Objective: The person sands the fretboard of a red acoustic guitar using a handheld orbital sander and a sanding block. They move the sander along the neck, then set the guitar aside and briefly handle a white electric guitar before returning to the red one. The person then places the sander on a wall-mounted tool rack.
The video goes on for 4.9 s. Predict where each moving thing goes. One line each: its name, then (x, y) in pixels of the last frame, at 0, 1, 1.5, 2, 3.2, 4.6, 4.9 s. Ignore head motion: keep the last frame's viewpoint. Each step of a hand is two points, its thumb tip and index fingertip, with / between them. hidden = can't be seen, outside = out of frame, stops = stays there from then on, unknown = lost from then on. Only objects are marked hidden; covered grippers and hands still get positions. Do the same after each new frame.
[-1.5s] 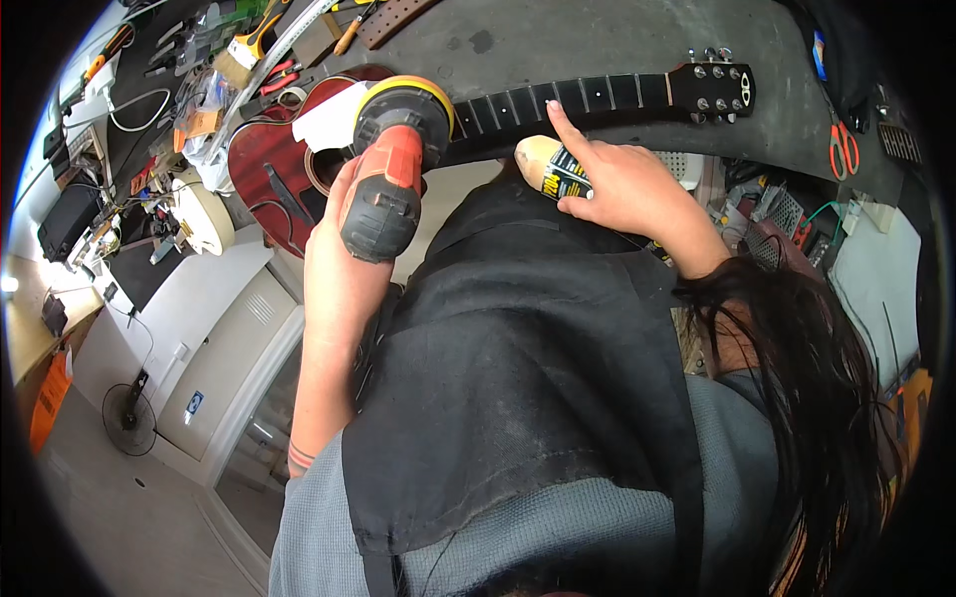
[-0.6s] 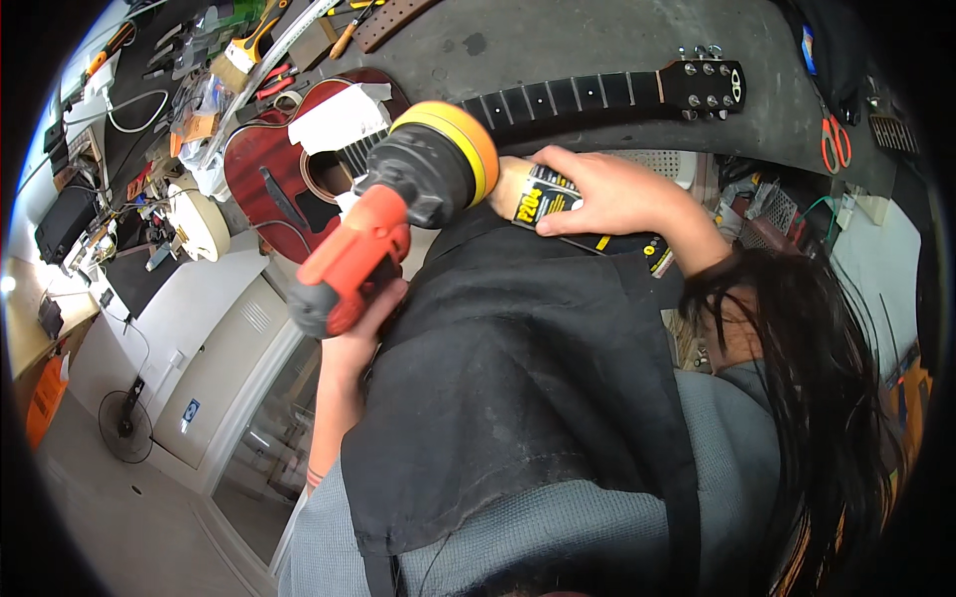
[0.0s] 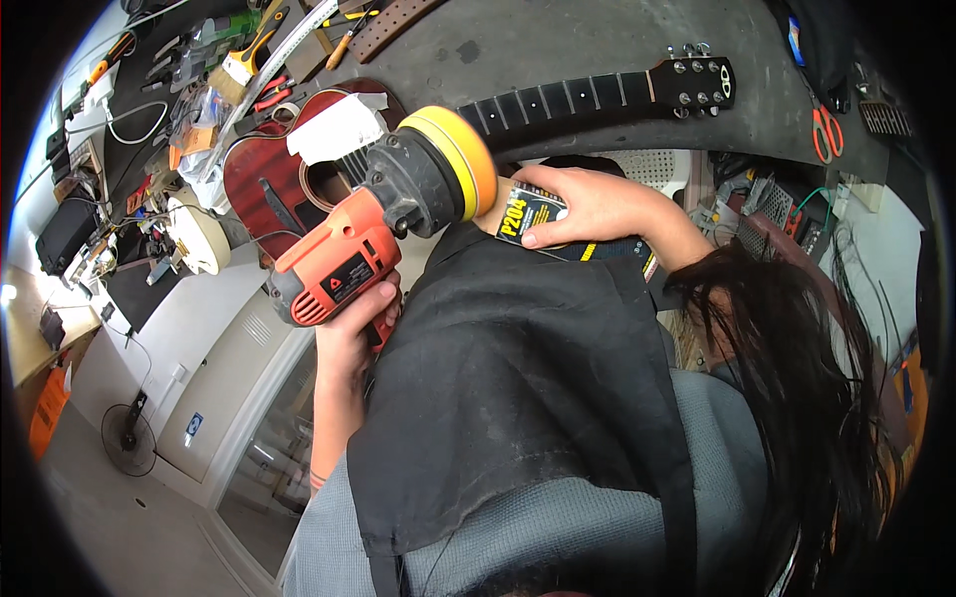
red and black orbital sander with yellow pad: (373, 221) (390, 158) (407, 180) (426, 208) (402, 175) (339, 205) (368, 214)
tan polishing compound block in black and yellow wrapper: (541, 219) (552, 169) (552, 170) (553, 171) (551, 170) (555, 189) (551, 207)
left hand: (388, 288)/(386, 261) (395, 210)/(376, 165) (408, 234)/(375, 172) (425, 257)/(389, 199) (404, 230)/(365, 167) (357, 300)/(366, 246) (374, 298)/(378, 251)
right hand: (528, 244)/(518, 183) (572, 200)/(546, 103) (572, 201)/(545, 104) (572, 201)/(544, 102) (573, 201)/(545, 104) (534, 211)/(533, 157) (521, 229)/(523, 171)

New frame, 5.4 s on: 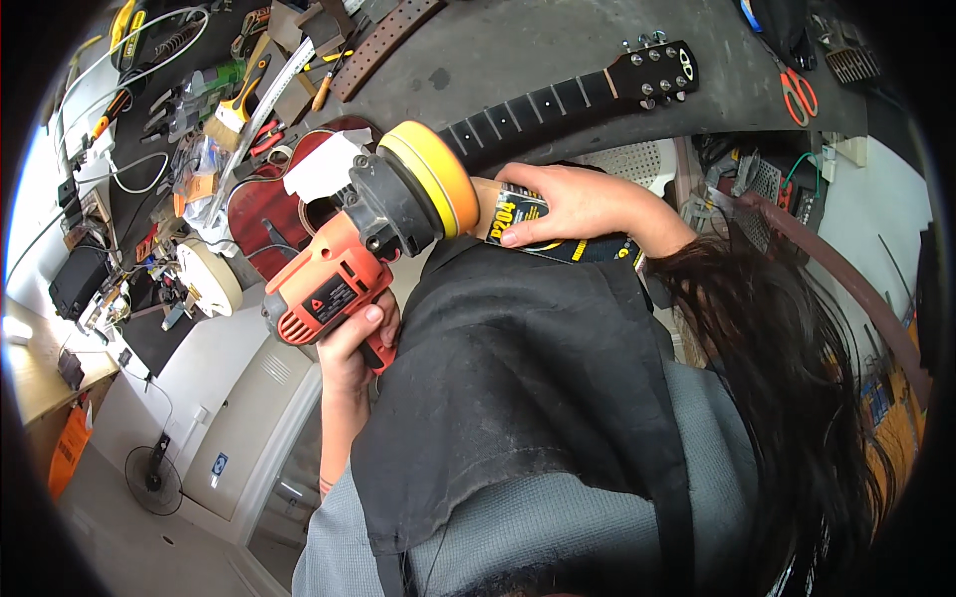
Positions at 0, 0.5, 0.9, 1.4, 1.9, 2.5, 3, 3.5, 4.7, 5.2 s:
red and black orbital sander with yellow pad: (363, 239) (381, 197) (393, 185) (401, 188) (415, 209) (416, 210) (397, 187) (416, 224) (407, 202) (407, 174)
tan polishing compound block in black and yellow wrapper: (532, 219) (538, 179) (535, 185) (537, 185) (537, 186) (537, 186) (539, 186) stops
left hand: (374, 312)/(381, 272) (397, 251)/(367, 200) (406, 235)/(365, 181) (415, 238)/(385, 189) (425, 254)/(388, 205) (429, 257)/(401, 212) (415, 238)/(379, 190) (428, 272)/(390, 216) (423, 251)/(381, 197) (425, 224)/(381, 169)
right hand: (504, 245)/(505, 194) (549, 213)/(526, 116) (547, 217)/(527, 118) (548, 215)/(527, 118) (551, 216)/(527, 117) (553, 216)/(528, 118) (553, 217)/(531, 123) (551, 215)/(528, 125) (554, 218)/(532, 122) (557, 211)/(538, 114)

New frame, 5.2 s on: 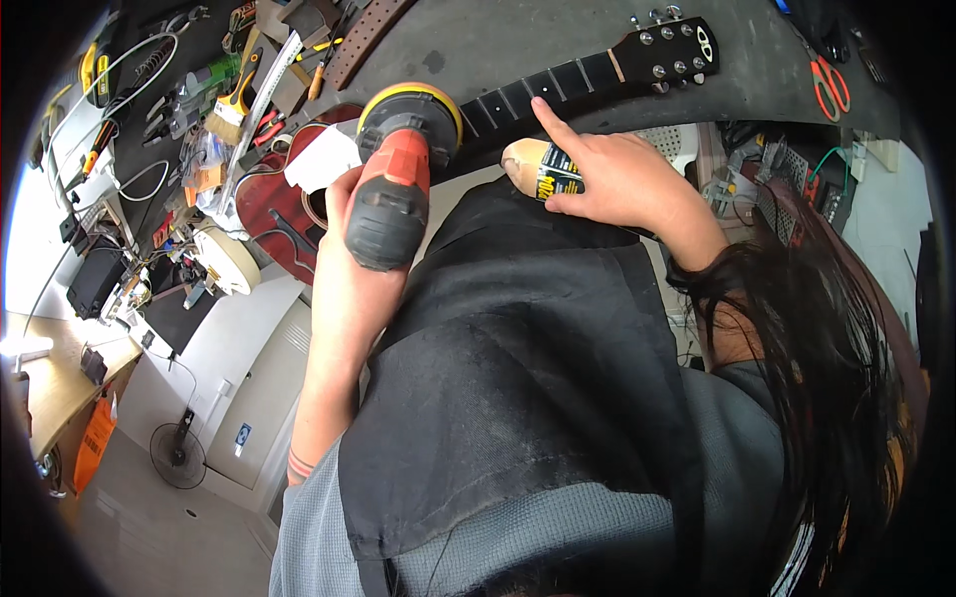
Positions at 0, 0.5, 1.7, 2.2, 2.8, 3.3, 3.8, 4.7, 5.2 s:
red and black orbital sander with yellow pad: (396, 173) (405, 178) (425, 200) (416, 193) (407, 185) (420, 174) stops
tan polishing compound block in black and yellow wrapper: (545, 170) (548, 170) (551, 171) (551, 171) (551, 171) (551, 171) (553, 171) (564, 200) (565, 183)
left hand: (416, 224)/(369, 169) (427, 229)/(380, 172) (434, 250)/(406, 198) (432, 242)/(395, 186) (426, 235)/(387, 182) (438, 225)/(392, 166) (431, 223)/(391, 164) (434, 227)/(395, 167) (433, 222)/(385, 159)
right hand: (561, 202)/(539, 99) (560, 201)/(541, 101) (564, 202)/(540, 100) (563, 204)/(540, 99) (562, 203)/(540, 99) (565, 202)/(541, 99) (567, 201)/(540, 99) (576, 231)/(538, 124) (571, 215)/(546, 103)

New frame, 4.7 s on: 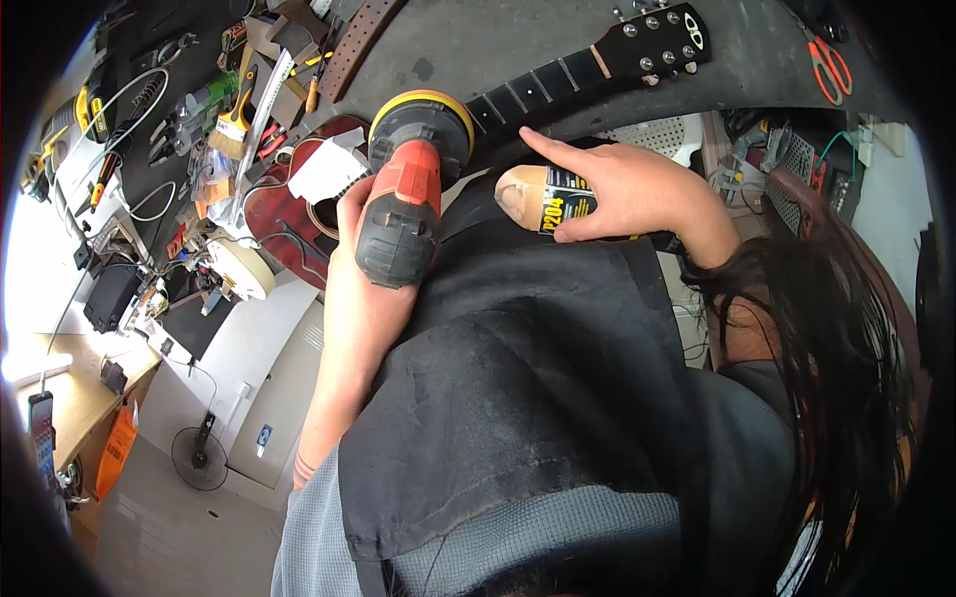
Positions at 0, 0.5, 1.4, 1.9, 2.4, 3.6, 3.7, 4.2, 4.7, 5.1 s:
red and black orbital sander with yellow pad: (408, 184) (405, 181) (434, 205) (412, 187) (382, 217) (373, 272) (375, 276) (376, 245) (384, 169) (395, 158)
tan polishing compound block in black and yellow wrapper: (556, 201) (556, 184) (561, 183) (560, 183) (564, 186) (521, 278) (531, 282) (602, 239) (632, 118) (628, 123)
left hand: (427, 237)/(386, 181) (426, 232)/(375, 174) (442, 253)/(401, 198) (427, 238)/(382, 178) (395, 294)/(382, 258) (386, 323)/(382, 303) (388, 324)/(384, 305) (392, 295)/(391, 269) (387, 246)/(386, 202) (388, 229)/(388, 184)
right hand: (569, 233)/(526, 126) (565, 216)/(534, 104) (571, 213)/(534, 102) (569, 213)/(533, 101) (562, 220)/(561, 162) (496, 304)/(498, 254) (502, 303)/(508, 252) (574, 226)/(602, 176) (613, 108)/(626, 57) (609, 118)/(625, 71)

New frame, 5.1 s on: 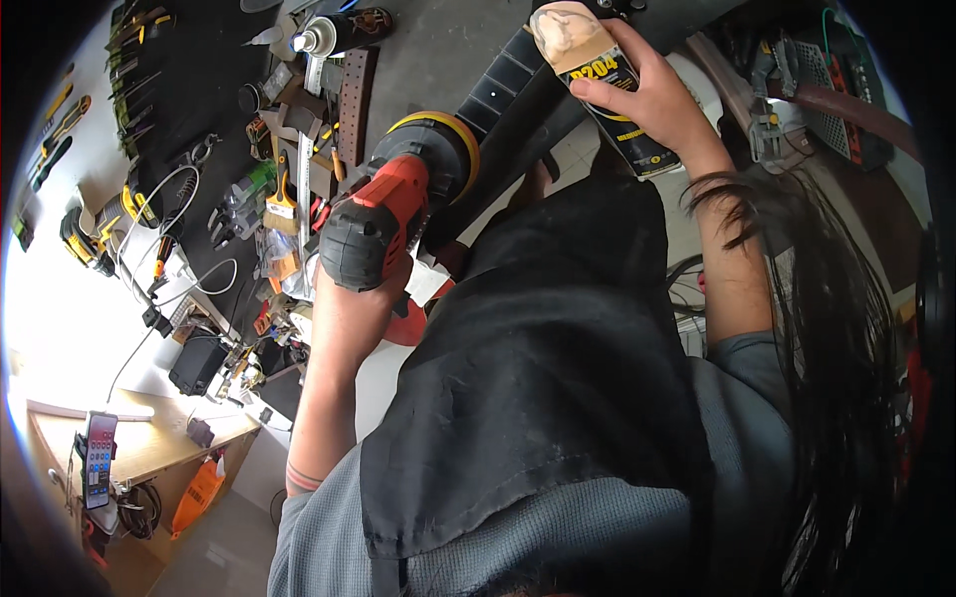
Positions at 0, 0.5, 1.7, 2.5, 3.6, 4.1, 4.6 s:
red and black orbital sander with yellow pad: (391, 197) (390, 199) (413, 211) (415, 211) (458, 256) (471, 248) (445, 226)
tan polishing compound block in black and yellow wrapper: (602, 87) (600, 90) (601, 87) (602, 87) (626, 209) (618, 238) (608, 227)
left hand: (401, 262)/(394, 223) (404, 264)/(392, 225) (422, 280)/(407, 230) (430, 281)/(411, 228) (452, 310)/(426, 247) (467, 297)/(434, 239) (443, 297)/(434, 248)
right hand: (574, 88)/(578, 39) (570, 92)/(578, 38) (573, 93)/(573, 33) (573, 93)/(574, 32) (602, 223)/(594, 179) (586, 254)/(566, 203) (587, 246)/(567, 188)

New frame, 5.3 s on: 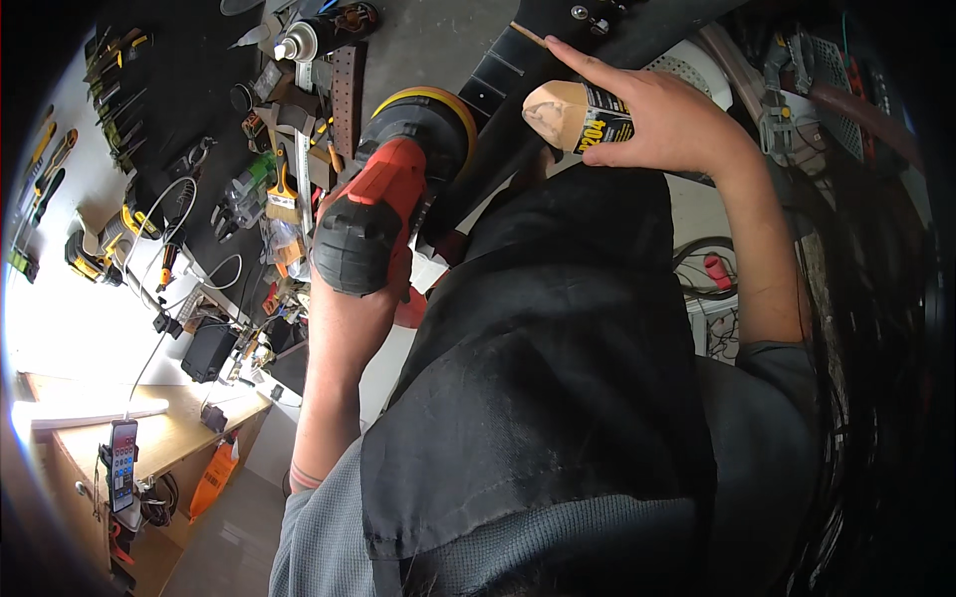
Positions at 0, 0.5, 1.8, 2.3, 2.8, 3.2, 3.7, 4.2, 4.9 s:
red and black orbital sander with yellow pad: (385, 185) (391, 187) (424, 206) (435, 214) (392, 189) (393, 190) (404, 197) (476, 243) (491, 216)
tan polishing compound block in black and yellow wrapper: (589, 121) (584, 122) (586, 125) (585, 125) (587, 125) (587, 124) (587, 126) (648, 173) (661, 237)
left hand: (398, 256)/(390, 228) (401, 256)/(389, 213) (440, 274)/(423, 219) (447, 277)/(436, 215) (405, 259)/(390, 206) (411, 263)/(396, 209) (423, 269)/(407, 216) (466, 303)/(428, 226) (460, 305)/(463, 239)
right hand: (602, 155)/(549, 41) (594, 156)/(547, 39) (598, 158)/(547, 43) (597, 160)/(546, 44) (598, 157)/(548, 43) (598, 158)/(548, 43) (599, 156)/(547, 43) (636, 198)/(620, 141) (617, 243)/(598, 179)

